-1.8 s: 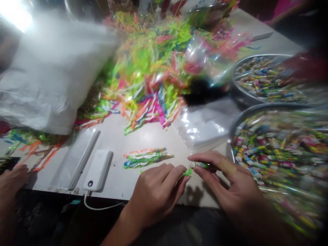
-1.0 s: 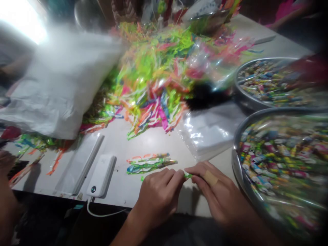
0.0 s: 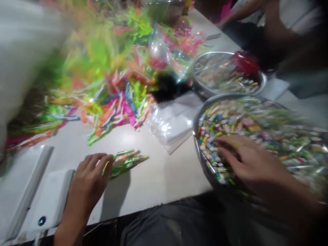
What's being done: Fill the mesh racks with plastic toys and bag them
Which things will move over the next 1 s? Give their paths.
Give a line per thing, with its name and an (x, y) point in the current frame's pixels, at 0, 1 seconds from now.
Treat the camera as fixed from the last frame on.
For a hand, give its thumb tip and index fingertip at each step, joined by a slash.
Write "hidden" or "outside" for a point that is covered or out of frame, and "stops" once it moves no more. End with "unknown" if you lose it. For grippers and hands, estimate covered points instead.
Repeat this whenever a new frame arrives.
left hand: (114, 162)/(115, 159) (184, 197)/(193, 193)
right hand: (218, 149)/(212, 141) (228, 162)/(213, 155)

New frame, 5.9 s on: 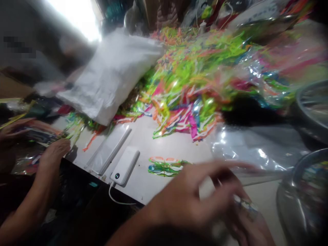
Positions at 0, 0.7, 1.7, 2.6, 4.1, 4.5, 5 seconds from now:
handful of wrapped candy sticks: (244, 205) (247, 202) (270, 204) (242, 201) (205, 172) (220, 173) (209, 182)
pink and white toy glasses: (193, 126) (198, 123) (221, 155) (184, 197) (174, 164) (188, 158) (188, 158)
orange and white toy glasses: hidden hidden hidden hidden hidden (177, 132) (195, 181)
left hand: (237, 180)/(237, 157) (204, 133)/(198, 138) (227, 167)/(223, 149) (206, 192)/(200, 190) (170, 130)/(168, 131) (169, 130)/(167, 127) (189, 180)/(189, 180)
right hand: (228, 202)/(224, 190) (228, 197)/(224, 186) (240, 187)/(236, 176) (217, 185)/(212, 179) (193, 167)/(191, 162) (205, 164)/(201, 160) (216, 191)/(204, 170)

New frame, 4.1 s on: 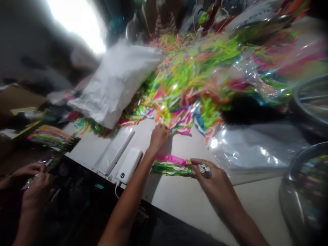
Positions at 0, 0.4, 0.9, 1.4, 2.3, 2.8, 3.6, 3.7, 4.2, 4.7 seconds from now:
handful of wrapped candy sticks: (204, 169) (218, 170) (210, 180) (244, 187) (220, 199) (219, 210) (219, 158) (208, 155) (205, 162) (231, 176)
pink and white toy glasses: (172, 160) (180, 160) stops
orange and white toy glasses: hidden (177, 132) (197, 177) (194, 180) (177, 172) (175, 181) (196, 148) (180, 155) stops
left hand: (170, 131)/(169, 132) (168, 131)/(167, 128) (186, 174)/(185, 174) (192, 165)/(188, 152) (166, 152)/(167, 179) (173, 166)/(170, 192) (183, 161)/(183, 156) (181, 165)/(183, 161) (168, 141)/(171, 141) (174, 143)/(177, 140)
right hand: (193, 165)/(191, 161) (204, 162)/(201, 158) (217, 189)/(204, 169) (230, 182)/(221, 178) (200, 188)/(195, 179) (197, 198)/(191, 186) (210, 153)/(208, 147) (205, 154)/(200, 146) (200, 160)/(193, 147) (216, 167)/(208, 161)

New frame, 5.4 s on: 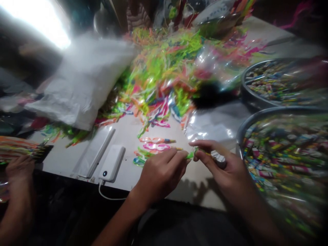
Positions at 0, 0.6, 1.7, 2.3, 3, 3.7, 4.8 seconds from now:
handful of wrapped candy sticks: (217, 159) (199, 158) (179, 157) (191, 156) (205, 160) (198, 160) (187, 155)
green and white toy glasses: (184, 157) (175, 154) (156, 150) hidden hidden hidden hidden
green and white toy glasses: (145, 128) (145, 128) (143, 129) (155, 136) (175, 154) (175, 152) (153, 151)
left hand: (184, 161)/(188, 157) (178, 157)/(177, 158) (146, 132)/(144, 134) (153, 136)/(160, 132) (180, 158)/(183, 152) (179, 158)/(179, 161) (151, 122)/(152, 122)
right hand: (196, 150)/(192, 144) (187, 154)/(181, 151) (177, 157)/(169, 144) (178, 150)/(174, 142) (191, 153)/(181, 144) (193, 157)/(179, 146) (178, 153)/(174, 144)

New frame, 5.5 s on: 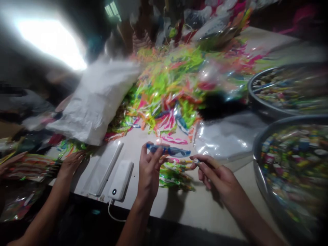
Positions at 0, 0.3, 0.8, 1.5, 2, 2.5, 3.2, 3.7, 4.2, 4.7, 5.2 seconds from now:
handful of wrapped candy sticks: (200, 164) (203, 163) (208, 164) hidden hidden hidden hidden hidden hidden hidden hidden
blue toy glasses: (168, 150) (175, 161) (176, 162) (189, 162) (173, 161) (162, 164) stops
handful of wrapped candy sticks: hidden hidden hidden hidden hidden hidden hidden (307, 154) (296, 154) (284, 157) (295, 138)
left hand: (162, 147)/(154, 145) (172, 159)/(159, 154) (173, 161)/(160, 155) (190, 171)/(187, 158) (173, 165)/(178, 155) (174, 160)/(176, 151) (172, 161)/(173, 156) (170, 162)/(174, 152) (179, 168)/(188, 161) (187, 176)/(199, 170) (184, 179)/(193, 172)
right hand: (200, 162)/(192, 158) (207, 163)/(197, 158) (203, 167)/(199, 157) (215, 169)/(208, 166) (314, 195)/(272, 173) (325, 170)/(305, 158) (301, 156)/(276, 153) (285, 151)/(284, 162) (273, 145)/(282, 167) (256, 153)/(279, 168) (314, 143)/(281, 132)

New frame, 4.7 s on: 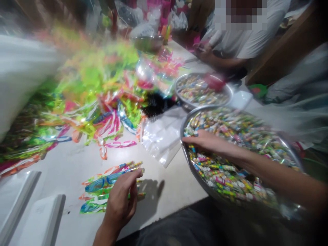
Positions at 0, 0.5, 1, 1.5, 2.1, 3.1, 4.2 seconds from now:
handful of wrapped candy sticks: (194, 139) (198, 124) (192, 129) (192, 133) (196, 141) (208, 129) (161, 175)
left hand: (134, 184)/(142, 173) (131, 188)/(138, 177) (137, 187)/(147, 176) (143, 187)/(154, 177) (144, 190)/(156, 179) (157, 188)/(170, 178) (153, 190)/(151, 174)
right hand: (181, 140)/(193, 147) (205, 125)/(191, 121) (198, 131)/(190, 132) (200, 134)/(190, 134) (203, 137)/(183, 139) (204, 133)/(201, 133) (154, 168)/(151, 169)

